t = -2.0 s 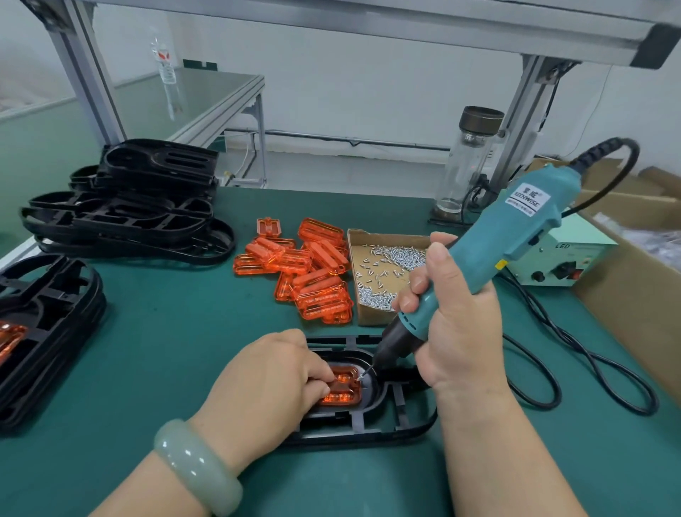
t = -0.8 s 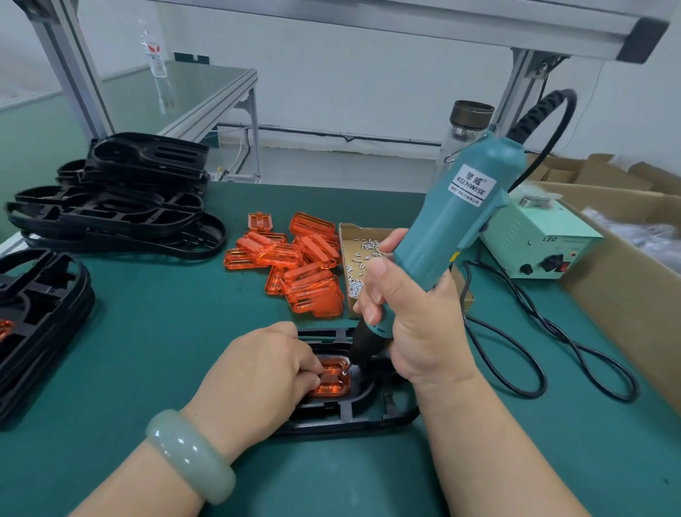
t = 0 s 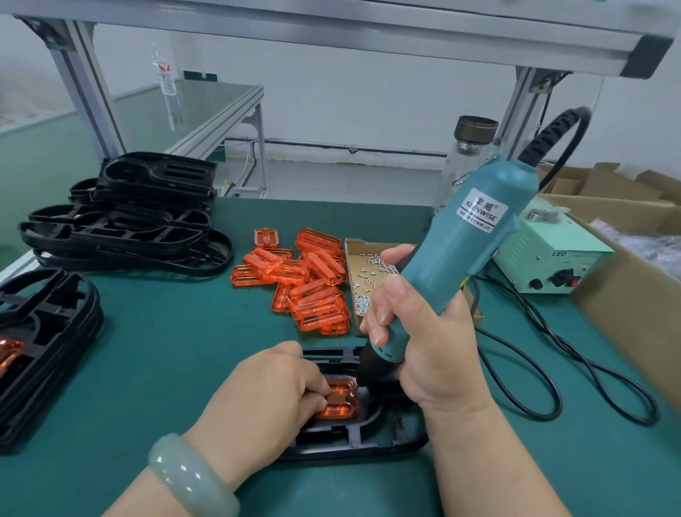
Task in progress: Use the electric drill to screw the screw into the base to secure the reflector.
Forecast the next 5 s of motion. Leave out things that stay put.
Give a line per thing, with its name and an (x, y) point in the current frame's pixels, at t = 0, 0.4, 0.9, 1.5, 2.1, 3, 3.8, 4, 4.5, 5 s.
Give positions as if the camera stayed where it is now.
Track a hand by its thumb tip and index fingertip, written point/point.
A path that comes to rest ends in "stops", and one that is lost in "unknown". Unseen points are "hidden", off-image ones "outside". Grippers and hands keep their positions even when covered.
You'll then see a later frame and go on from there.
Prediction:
teal electric screwdriver: (452, 261) (484, 254) (526, 270) (521, 271) (517, 276) (507, 299) stops
small silver screw: hidden hidden hidden hidden hidden (353, 350) (355, 340) (355, 340) (362, 334) (355, 337)
left hand: (331, 383)/(339, 376) (334, 382)/(343, 372) (351, 300)/(359, 295) (373, 291)/(377, 294) (376, 270)/(376, 268) (348, 335)/(356, 347) (355, 339)/(358, 354) (351, 334)/(358, 358) (362, 336)/(367, 327) (349, 337)/(357, 336)
right hand: (384, 278)/(383, 257) (413, 254)/(411, 238) (476, 259)/(467, 244) (477, 257)/(466, 245) (478, 258)/(465, 246) (509, 261)/(489, 257) (503, 261)/(483, 254) (498, 259)/(482, 254) (500, 259)/(484, 259) (501, 260)/(486, 258)

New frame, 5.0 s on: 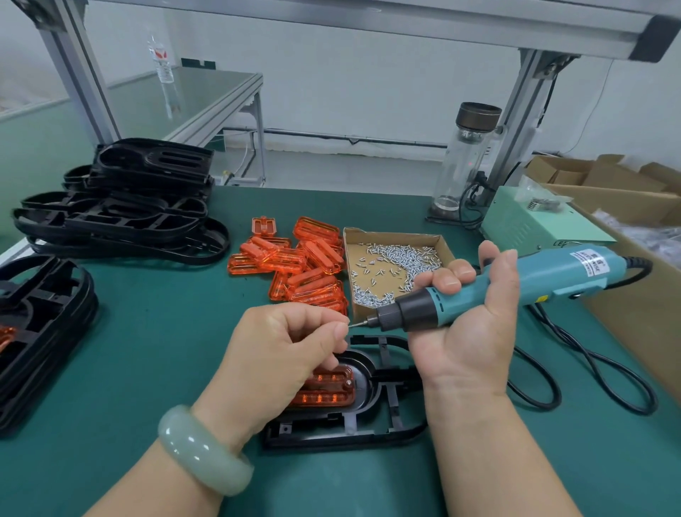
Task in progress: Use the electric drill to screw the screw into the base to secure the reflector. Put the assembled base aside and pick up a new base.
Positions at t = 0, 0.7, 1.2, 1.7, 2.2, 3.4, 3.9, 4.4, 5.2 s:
teal electric screwdriver: (502, 287) (456, 268) (432, 250) (400, 239) (363, 233) hidden hidden hidden (470, 292)
black base with fitted orange reflector: (343, 394) (354, 393) (353, 396) (349, 394) (350, 395) hidden hidden hidden outside
small silver screw: (352, 325) (313, 372) (306, 380) hidden hidden hidden hidden hidden hidden
left hand: (346, 326)/(353, 324) (317, 403)/(313, 366) (319, 402)/(313, 368) (319, 401)/(311, 368) (321, 400)/(290, 384) unknown
right hand: (501, 248)/(486, 246) (410, 251)/(409, 245) (367, 248)/(371, 239) (330, 259)/(334, 239) (288, 279)/(301, 263) unknown

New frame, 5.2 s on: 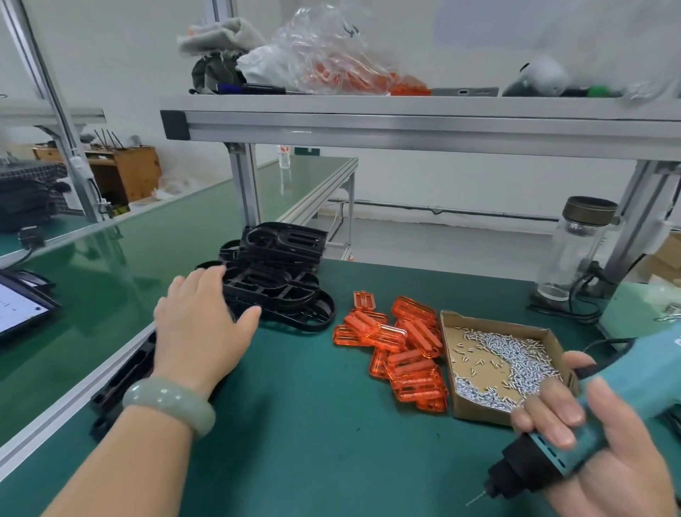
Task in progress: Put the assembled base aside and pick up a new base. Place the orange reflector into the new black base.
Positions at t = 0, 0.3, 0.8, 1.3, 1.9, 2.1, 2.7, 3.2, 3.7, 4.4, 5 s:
teal electric screwdriver: (601, 410) (606, 399) (607, 391) (643, 391) (672, 399) (666, 402) (626, 399) (628, 398) (627, 399) (620, 396) (620, 396)
black plastic base: (284, 241) (284, 241) (283, 243) (334, 260) (422, 478) stops
orange reflector: hidden hidden hidden hidden (424, 386) (424, 386) (425, 379) (419, 358) (442, 373) (392, 458) (392, 464)
left hand: (256, 304)/(222, 267) (285, 294)/(287, 278) (267, 279)/(274, 275) (349, 294)/(347, 252) (454, 502)/(467, 461) outside/(468, 469) (435, 388)/(416, 363) (416, 358)/(426, 356) (434, 380)/(442, 363) (404, 428)/(401, 430) (385, 452)/(391, 455)
right hand: (545, 367)/(531, 340) (540, 366)/(522, 337) (540, 367)/(517, 337) (607, 374)/(593, 356) (636, 370)/(626, 356) (631, 372)/(615, 355) (599, 371)/(578, 355) (600, 372)/(577, 356) (600, 372)/(575, 355) (590, 372)/(567, 357) (594, 371)/(566, 354)

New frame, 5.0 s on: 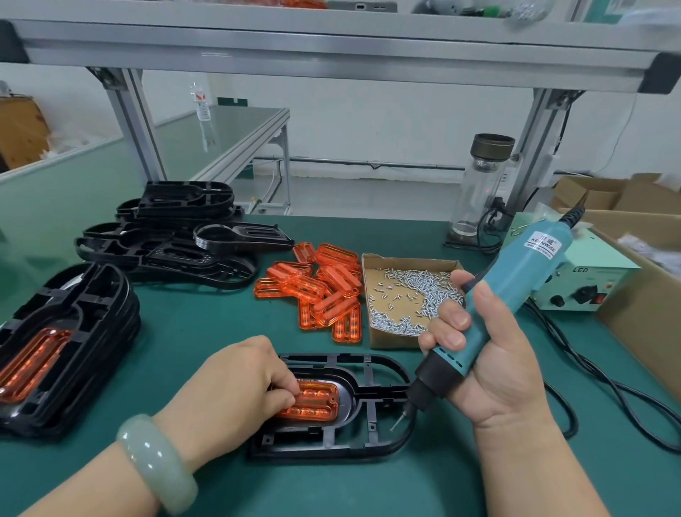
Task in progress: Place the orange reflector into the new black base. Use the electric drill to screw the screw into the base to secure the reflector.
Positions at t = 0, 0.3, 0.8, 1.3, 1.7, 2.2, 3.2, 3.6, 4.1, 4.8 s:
teal electric screwdriver: (494, 304) (495, 305) (492, 306) (507, 303) (518, 305) (511, 296) (514, 306) (501, 315) (497, 315) (503, 310)
orange reflector: (305, 400) (306, 404) (317, 405) (327, 401) stops
left hand: (300, 390)/(306, 391) (298, 399)/(307, 391) (307, 396)/(317, 394) (351, 324)/(362, 322) (421, 283)/(444, 267) (424, 313)/(418, 313) (364, 277)/(375, 269) (344, 352)/(347, 326) (359, 353)/(367, 366) (356, 342)/(365, 358)
right hand: (474, 285)/(454, 274) (475, 286)/(455, 276) (472, 285)/(452, 275) (490, 283)/(471, 273) (505, 285)/(488, 272) (513, 283)/(471, 265) (502, 277)/(483, 268) (504, 278)/(487, 274) (498, 275)/(489, 277) (487, 279)/(485, 272)

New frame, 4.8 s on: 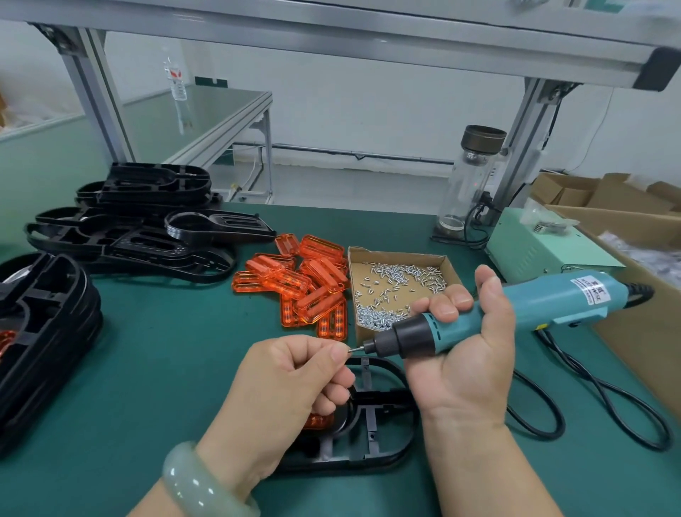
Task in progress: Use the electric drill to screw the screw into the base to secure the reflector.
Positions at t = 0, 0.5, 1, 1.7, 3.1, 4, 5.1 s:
teal electric screwdriver: (500, 311) (510, 308) (496, 288) (477, 274) (418, 258) (526, 285) (522, 287)
orange reflector: (317, 420) (317, 420) (327, 411) stops
small silver screw: (351, 351) (347, 362) (353, 395) (351, 399) (346, 403) stops
left hand: (344, 344)/(354, 362) (300, 379)/(307, 378) (327, 398)/(341, 393) (328, 395)/(341, 388) (330, 393)/(343, 384) (351, 319)/(359, 320) (384, 270)/(394, 269)
right hand: (484, 278)/(482, 271) (487, 274)/(480, 267) (438, 278)/(440, 268) (409, 281)/(413, 266) (343, 302)/(352, 284) (465, 277)/(467, 261) (467, 276)/(465, 260)

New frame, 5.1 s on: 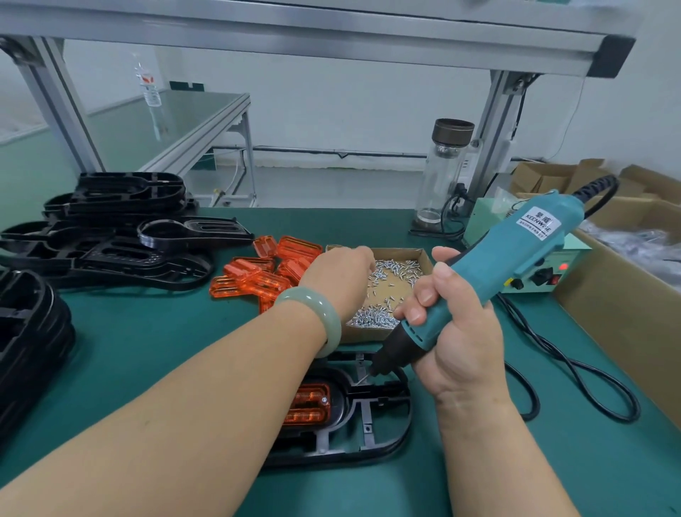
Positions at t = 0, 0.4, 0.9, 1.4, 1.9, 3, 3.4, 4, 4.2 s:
teal electric screwdriver: (484, 274) (479, 278) (465, 294) (466, 302) (460, 303) (467, 300) (452, 280) (402, 254) (393, 254)
black plastic base: (328, 411) (328, 411) (328, 411) (328, 411) (328, 411) (324, 409) (358, 412) (349, 414) (349, 413)
orange reflector: (305, 405) (305, 405) (305, 405) (305, 405) (305, 405) (290, 406) (331, 408) stops
small silver screw: hidden (341, 278) (332, 312) (322, 358) (322, 356) (317, 366) (314, 390) (299, 402) hidden
left hand: (359, 266)/(370, 265) (337, 274)/(341, 276) (300, 355)/(303, 332) (315, 352)/(323, 375) (318, 351)/(326, 372) (266, 415)/(266, 395) (316, 420)/(313, 377) stops
right hand: (433, 266)/(430, 251) (432, 265)/(430, 252) (439, 269)/(437, 258) (452, 266)/(449, 265) (443, 266)/(440, 263) (439, 267)/(440, 265) (400, 270)/(404, 259) (337, 273)/(341, 259) (329, 275)/(334, 259)

